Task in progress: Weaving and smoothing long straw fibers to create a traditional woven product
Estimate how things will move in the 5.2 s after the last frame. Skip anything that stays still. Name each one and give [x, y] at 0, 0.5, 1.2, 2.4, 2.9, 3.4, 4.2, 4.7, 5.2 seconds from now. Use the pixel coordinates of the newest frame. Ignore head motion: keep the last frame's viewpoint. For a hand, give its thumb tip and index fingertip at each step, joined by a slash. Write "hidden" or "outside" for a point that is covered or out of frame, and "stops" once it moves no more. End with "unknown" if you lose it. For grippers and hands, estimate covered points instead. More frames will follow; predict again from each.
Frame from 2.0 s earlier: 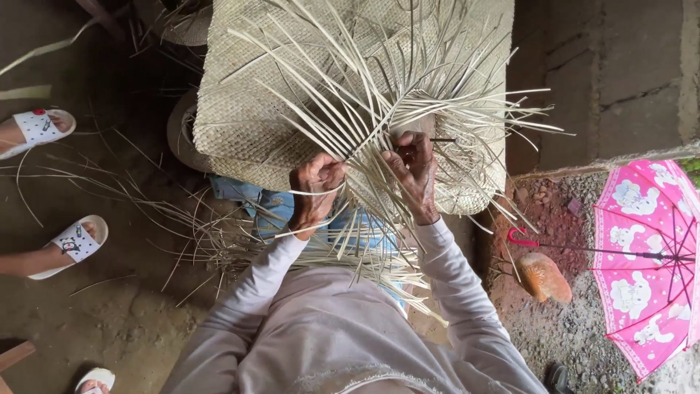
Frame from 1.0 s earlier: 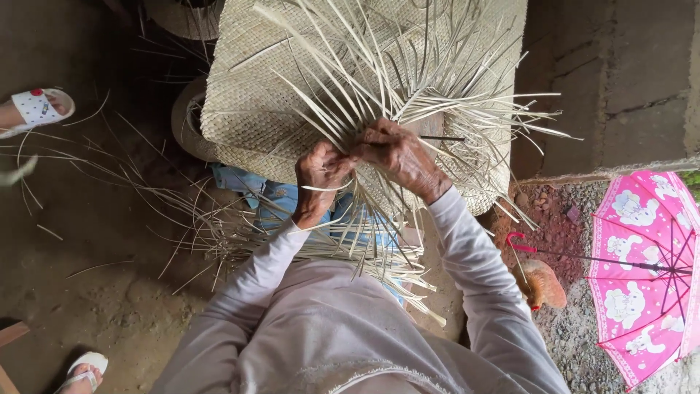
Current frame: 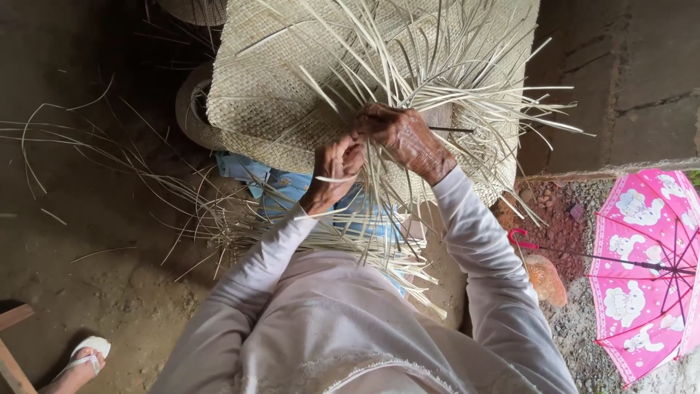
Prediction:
partly woven straw piece with loose fiber ends: [424, 125] [428, 123] [431, 123] [441, 121] [444, 120] [440, 120] [448, 125] [448, 124] [434, 123]
left hand: [363, 147]/[362, 148] [368, 144]/[365, 154] [361, 143]/[359, 146] [378, 133]/[367, 135] [374, 130]/[366, 136] [386, 127]/[367, 127] [379, 124]/[377, 132] [381, 125]/[377, 133] [372, 107]/[364, 118]
right hand: [360, 129]/[363, 127] [358, 132]/[361, 128] [367, 126]/[370, 122] [379, 118]/[379, 118] [385, 120]/[390, 116] [393, 129]/[404, 129] [452, 213]/[451, 217] [476, 247]/[471, 252] [491, 250]/[489, 237]

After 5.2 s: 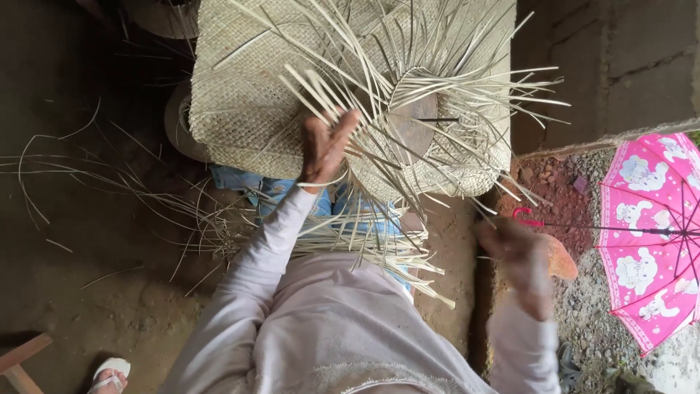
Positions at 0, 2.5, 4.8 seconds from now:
single thin straw fiber: hidden [189, 37] [526, 138]
left hand: [351, 108]/[345, 120] [211, 94]/[217, 89] [410, 238]/[406, 254]

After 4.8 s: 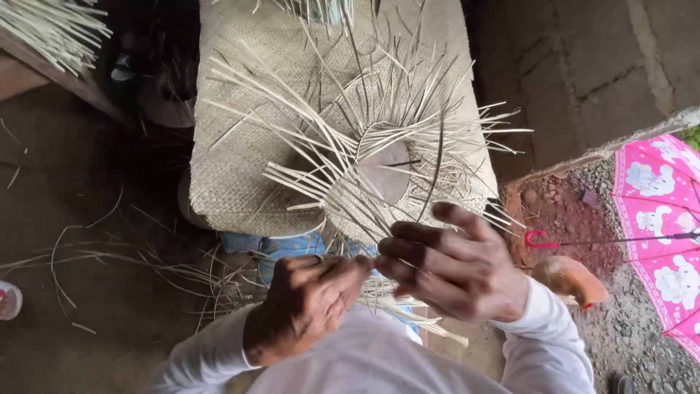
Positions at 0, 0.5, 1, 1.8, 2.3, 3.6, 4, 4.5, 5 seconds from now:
single thin straw fiber: [436, 175] [316, 199] [340, 213] [316, 228] [316, 227] hidden hidden hidden hidden
left hand: [361, 272]/[359, 287] [259, 218]/[268, 222] [311, 198]/[306, 195] [298, 239]/[290, 246] [318, 202]/[318, 202] [324, 203]/[321, 205] [323, 199]/[322, 200] [323, 195]/[324, 196] [315, 190]/[318, 198]
right hand: [395, 284]/[385, 266] [366, 175]/[368, 178] [366, 179]/[369, 182] [326, 193]/[328, 195] [323, 189]/[327, 191] [310, 200]/[315, 201] [308, 208]/[306, 203] [303, 193]/[312, 192] [313, 186]/[317, 181]

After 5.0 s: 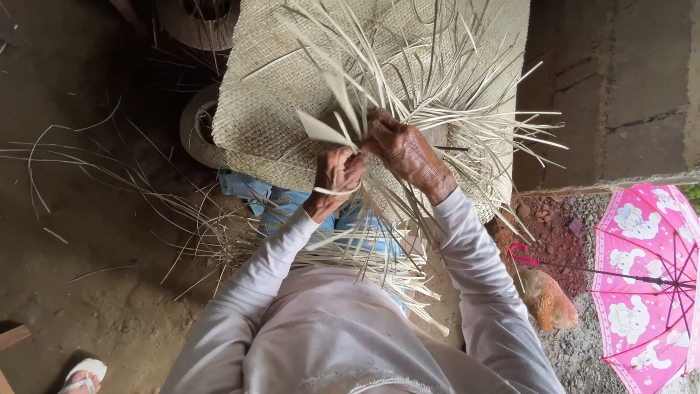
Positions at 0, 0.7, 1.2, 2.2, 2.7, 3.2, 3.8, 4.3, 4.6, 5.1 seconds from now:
partly woven straw piece with loose fiber ends: [421, 142] [423, 143] [425, 143] [431, 139] [435, 135] [427, 135] [420, 139] stops
left hand: [356, 151]/[354, 159] [371, 144]/[359, 157] [367, 153]/[359, 164] [377, 135]/[367, 133] [374, 135]/[368, 137] [367, 139]/[337, 123] [363, 153]/[357, 153] [356, 155]/[359, 157] [356, 155]/[355, 162] [352, 161]/[356, 162]
right hand: [363, 145]/[368, 141] [372, 145]/[380, 143] [395, 183]/[401, 186] [415, 157]/[414, 134] [398, 146]/[400, 142] [317, 198]/[320, 195] [422, 157]/[418, 123] [437, 116]/[434, 104] [379, 152]/[382, 140] [357, 155]/[363, 154]

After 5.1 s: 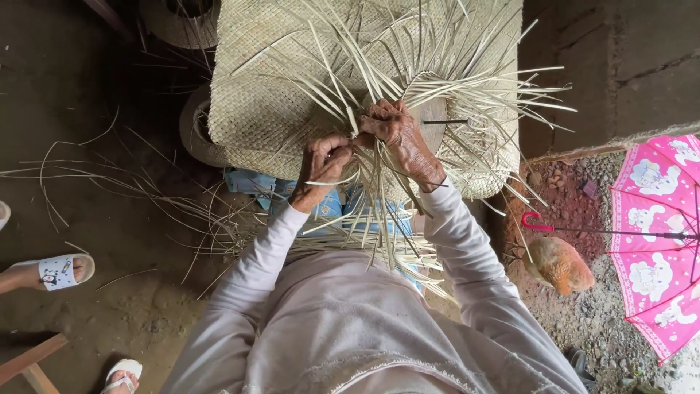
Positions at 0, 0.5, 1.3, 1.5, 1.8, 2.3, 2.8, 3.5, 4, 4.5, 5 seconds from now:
long pale palm leaf strip: hidden hidden hidden hidden hidden [117, 75] [117, 75] [251, 245] [196, 197] [155, 196] hidden
left hand: [349, 148]/[353, 148] [356, 140]/[358, 136] [359, 138]/[361, 145] [364, 137]/[362, 145] [367, 137]/[364, 138] [360, 132]/[359, 142] [346, 148]/[344, 140] [331, 243]/[317, 218] [299, 195]/[303, 195] [360, 134]/[350, 139] [358, 139]/[355, 147]
right hand: [352, 141]/[359, 140] [364, 135]/[357, 132] [368, 145]/[365, 141] [385, 160]/[384, 161] [372, 135]/[366, 117] [386, 156]/[384, 142] [296, 168]/[275, 33] [374, 255]/[375, 255] [463, 277]/[464, 272] [425, 155]/[432, 125] [371, 123]/[372, 116]

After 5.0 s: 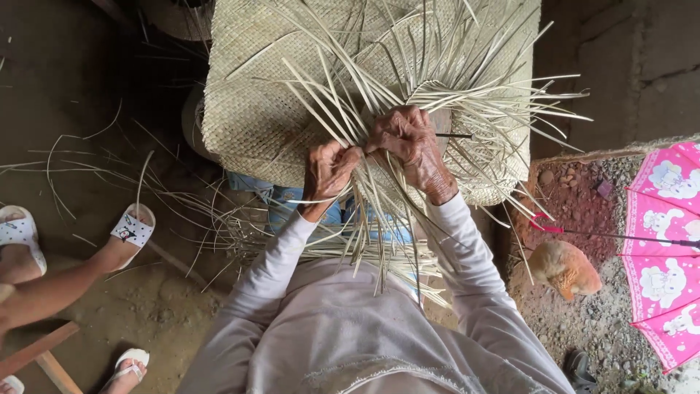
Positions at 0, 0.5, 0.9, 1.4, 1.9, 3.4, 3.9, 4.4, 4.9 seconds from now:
left hand: [353, 153]/[351, 161] [355, 151]/[353, 154] [358, 149]/[352, 151] [359, 146]/[348, 150] [359, 144]/[351, 155] [358, 146]/[356, 134] [369, 142]/[347, 136] [358, 141]/[356, 137] [365, 132]/[356, 130]
right hand: [361, 148]/[362, 141] [358, 152]/[367, 141] [336, 139]/[350, 131] [377, 140]/[378, 140] [356, 127]/[358, 129] [402, 141]/[377, 127] [360, 132]/[372, 136] [376, 152]/[375, 150] [406, 168]/[398, 115]

